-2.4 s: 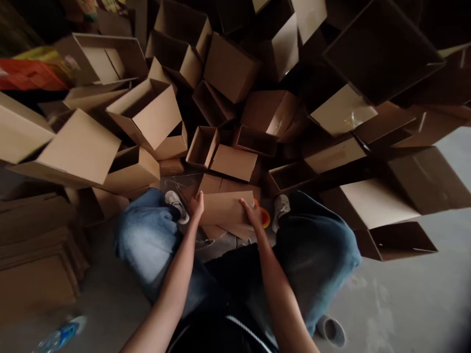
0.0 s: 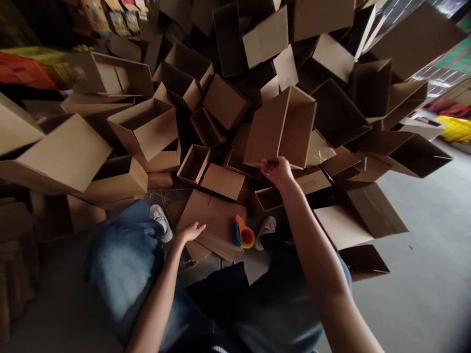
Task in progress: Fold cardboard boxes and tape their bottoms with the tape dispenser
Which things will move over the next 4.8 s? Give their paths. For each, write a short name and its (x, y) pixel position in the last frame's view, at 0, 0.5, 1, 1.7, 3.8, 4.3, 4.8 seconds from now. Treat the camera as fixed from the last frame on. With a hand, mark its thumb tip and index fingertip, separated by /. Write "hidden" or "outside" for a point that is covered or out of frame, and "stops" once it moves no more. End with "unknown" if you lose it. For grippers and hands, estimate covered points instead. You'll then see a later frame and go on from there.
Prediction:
assembled brown cardboard box: (281, 129) (286, 117) (281, 104) (276, 98) (273, 117) stops
brown cardboard box blank with flaps: (212, 224) (212, 224) (212, 224) (212, 224) (207, 212) (201, 217) hidden
left hand: (204, 225)/(201, 227) (204, 226)/(200, 229) (205, 227)/(200, 228) (203, 228)/(200, 228) (176, 206)/(174, 204) (171, 195)/(167, 197) unknown
right hand: (274, 156)/(271, 158) (282, 126)/(272, 128) (261, 117)/(267, 108) (255, 130)/(257, 115) (242, 227)/(241, 231) (253, 223)/(253, 233) unknown

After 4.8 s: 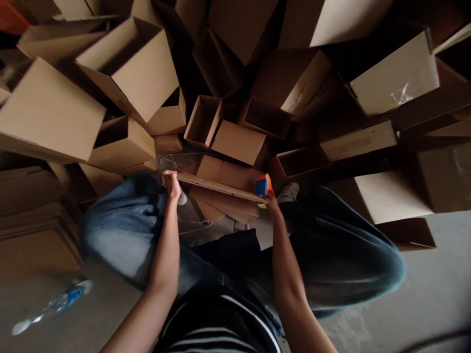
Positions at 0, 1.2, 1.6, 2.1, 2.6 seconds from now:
brown cardboard box blank with flaps: hidden (214, 193) (216, 194) (219, 195) (224, 196)

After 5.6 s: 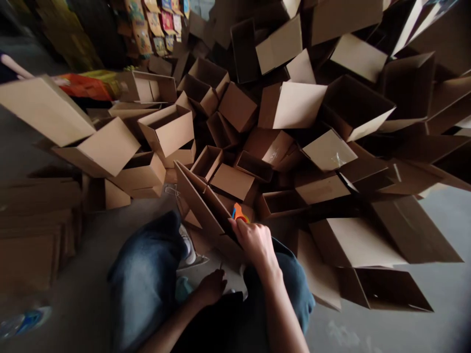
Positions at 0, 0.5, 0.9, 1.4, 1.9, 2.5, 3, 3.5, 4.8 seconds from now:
brown cardboard box blank with flaps: (212, 216) (195, 200) (207, 188) (209, 192) (207, 188) (203, 194) (221, 195) (222, 197) (227, 193)
left hand: (231, 285)/(237, 278) (141, 184)/(149, 180) (185, 178)/(180, 175) (185, 180)/(180, 183) (179, 185)/(174, 184) (176, 187)/(169, 182) (207, 192)/(200, 186) (205, 191)/(197, 189) (212, 181)/(209, 182)
right hand: (231, 218)/(239, 232) (227, 210)/(236, 226) (230, 191)/(237, 200) (234, 173)/(235, 175) (237, 184)/(236, 180) (233, 199)/(231, 194) (240, 191)/(237, 190) (238, 204)/(252, 191) (246, 194)/(250, 182)

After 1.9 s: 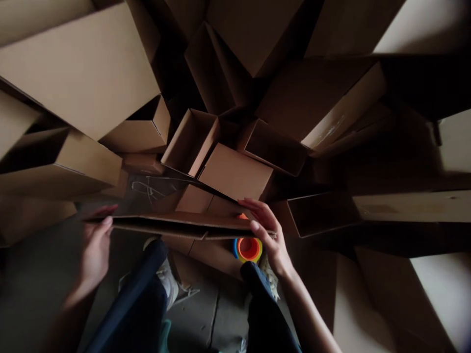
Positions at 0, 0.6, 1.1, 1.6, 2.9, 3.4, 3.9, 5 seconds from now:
brown cardboard box blank with flaps: (180, 224) (169, 241) (212, 232) (215, 233) (226, 223) (225, 223) (227, 225) (222, 227)
left hand: (116, 215)/(108, 210) (103, 229)/(86, 215) (181, 226)/(169, 206) (177, 225)/(166, 210) (193, 199)/(188, 196) (190, 199)/(190, 191) unknown
right hand: (251, 220)/(245, 201) (241, 253)/(233, 229) (255, 224)/(246, 214) (251, 256)/(276, 216) (264, 221)/(271, 191) (254, 223)/(261, 193) (273, 218)/(274, 192) (238, 216)/(258, 198)

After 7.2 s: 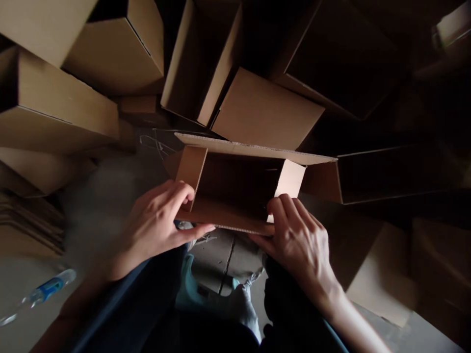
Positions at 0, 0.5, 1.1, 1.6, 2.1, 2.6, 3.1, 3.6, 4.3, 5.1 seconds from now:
left hand: (211, 223)/(191, 208) (207, 216)/(204, 205) (216, 218)/(207, 201) (218, 217)/(202, 211) (225, 219)/(204, 211) (230, 212)/(209, 204) (228, 193)/(212, 193) (229, 188)/(208, 193) (232, 184)/(211, 189) (230, 187)/(208, 194)
right hand: (248, 218)/(266, 215) (249, 220)/(263, 216) (251, 222)/(259, 219) (248, 223)/(263, 223) (243, 221)/(261, 224) (239, 219)/(262, 216) (251, 193)/(260, 200) (258, 192)/(260, 204) (260, 187)/(265, 204) (256, 190)/(261, 204)

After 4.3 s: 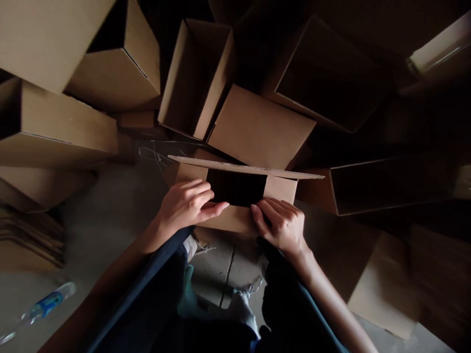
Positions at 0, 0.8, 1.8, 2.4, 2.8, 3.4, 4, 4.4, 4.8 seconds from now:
left hand: (227, 202)/(207, 206) (225, 205)/(204, 211) (220, 202)/(215, 170) (219, 196)/(208, 158) (219, 195)/(208, 163) (219, 193)/(205, 171) (215, 202)/(211, 192) (217, 202)/(210, 202) (221, 200)/(220, 172)
right hand: (254, 204)/(260, 220) (250, 207)/(256, 220) (250, 206)/(256, 220) (249, 206)/(264, 176) (247, 205)/(267, 173) (247, 204)/(268, 176) (255, 205)/(259, 194) (259, 203)/(257, 203) (254, 202)/(253, 202)

